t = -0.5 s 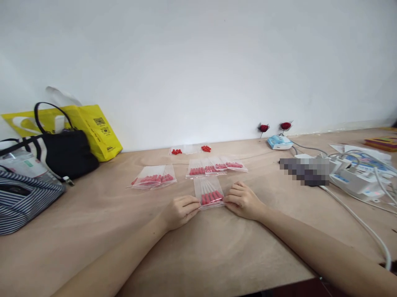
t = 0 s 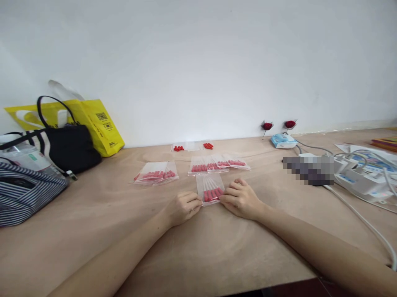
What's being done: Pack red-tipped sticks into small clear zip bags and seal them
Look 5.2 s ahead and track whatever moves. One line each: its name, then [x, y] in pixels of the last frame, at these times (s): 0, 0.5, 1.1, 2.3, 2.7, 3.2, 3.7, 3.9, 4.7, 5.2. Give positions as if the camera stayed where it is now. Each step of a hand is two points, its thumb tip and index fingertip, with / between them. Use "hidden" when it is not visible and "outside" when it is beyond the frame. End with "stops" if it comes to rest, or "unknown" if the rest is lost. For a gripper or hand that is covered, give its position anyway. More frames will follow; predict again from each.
clear zip bag of red-tipped sticks: [210, 188] [209, 187] [209, 190] [189, 165] stops
clear zip bag of red-tipped sticks: [154, 172] [154, 172] [154, 172] hidden [154, 172] [154, 171] [196, 172] [214, 184] stops
left hand: [202, 204]/[203, 207] [200, 203]/[202, 208] [196, 193]/[197, 184] [173, 166]/[173, 163] [144, 185]/[150, 173] [146, 173]/[149, 171] [189, 178]/[195, 173] [210, 188]/[218, 182] [202, 197]/[205, 200] [202, 195]/[204, 199]
right hand: [221, 199]/[223, 202] [211, 198]/[216, 204] [226, 202]/[227, 205] [229, 201]/[225, 200] [229, 201]/[224, 199] [229, 200]/[224, 199] [226, 194]/[223, 182] [228, 194]/[222, 181] [231, 194]/[227, 193] [230, 192]/[233, 197]

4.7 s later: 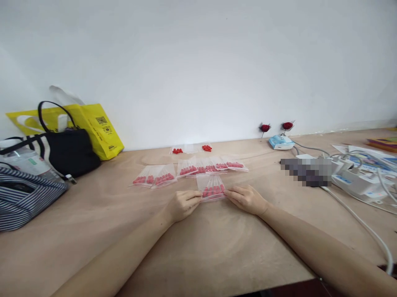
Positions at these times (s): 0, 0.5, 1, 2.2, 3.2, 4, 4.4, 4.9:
clear zip bag of red-tipped sticks: [211, 187] [211, 186] [210, 183] [211, 188] [206, 163] stops
clear zip bag of red-tipped sticks: [143, 177] [143, 177] [143, 177] [143, 177] [143, 177] [144, 177] [137, 210] [211, 189]
left hand: [200, 200]/[202, 203] [200, 198]/[202, 202] [201, 199]/[205, 202] [199, 190]/[195, 185] [202, 155]/[200, 153] [142, 185]/[146, 180] [129, 216]/[139, 206] [215, 201]/[222, 197]
right hand: [229, 196]/[225, 196] [228, 195]/[231, 200] [205, 199]/[208, 202] [224, 206]/[222, 188] [225, 214]/[215, 202] [225, 214]/[216, 202] [226, 214]/[216, 203] [228, 211]/[220, 196]

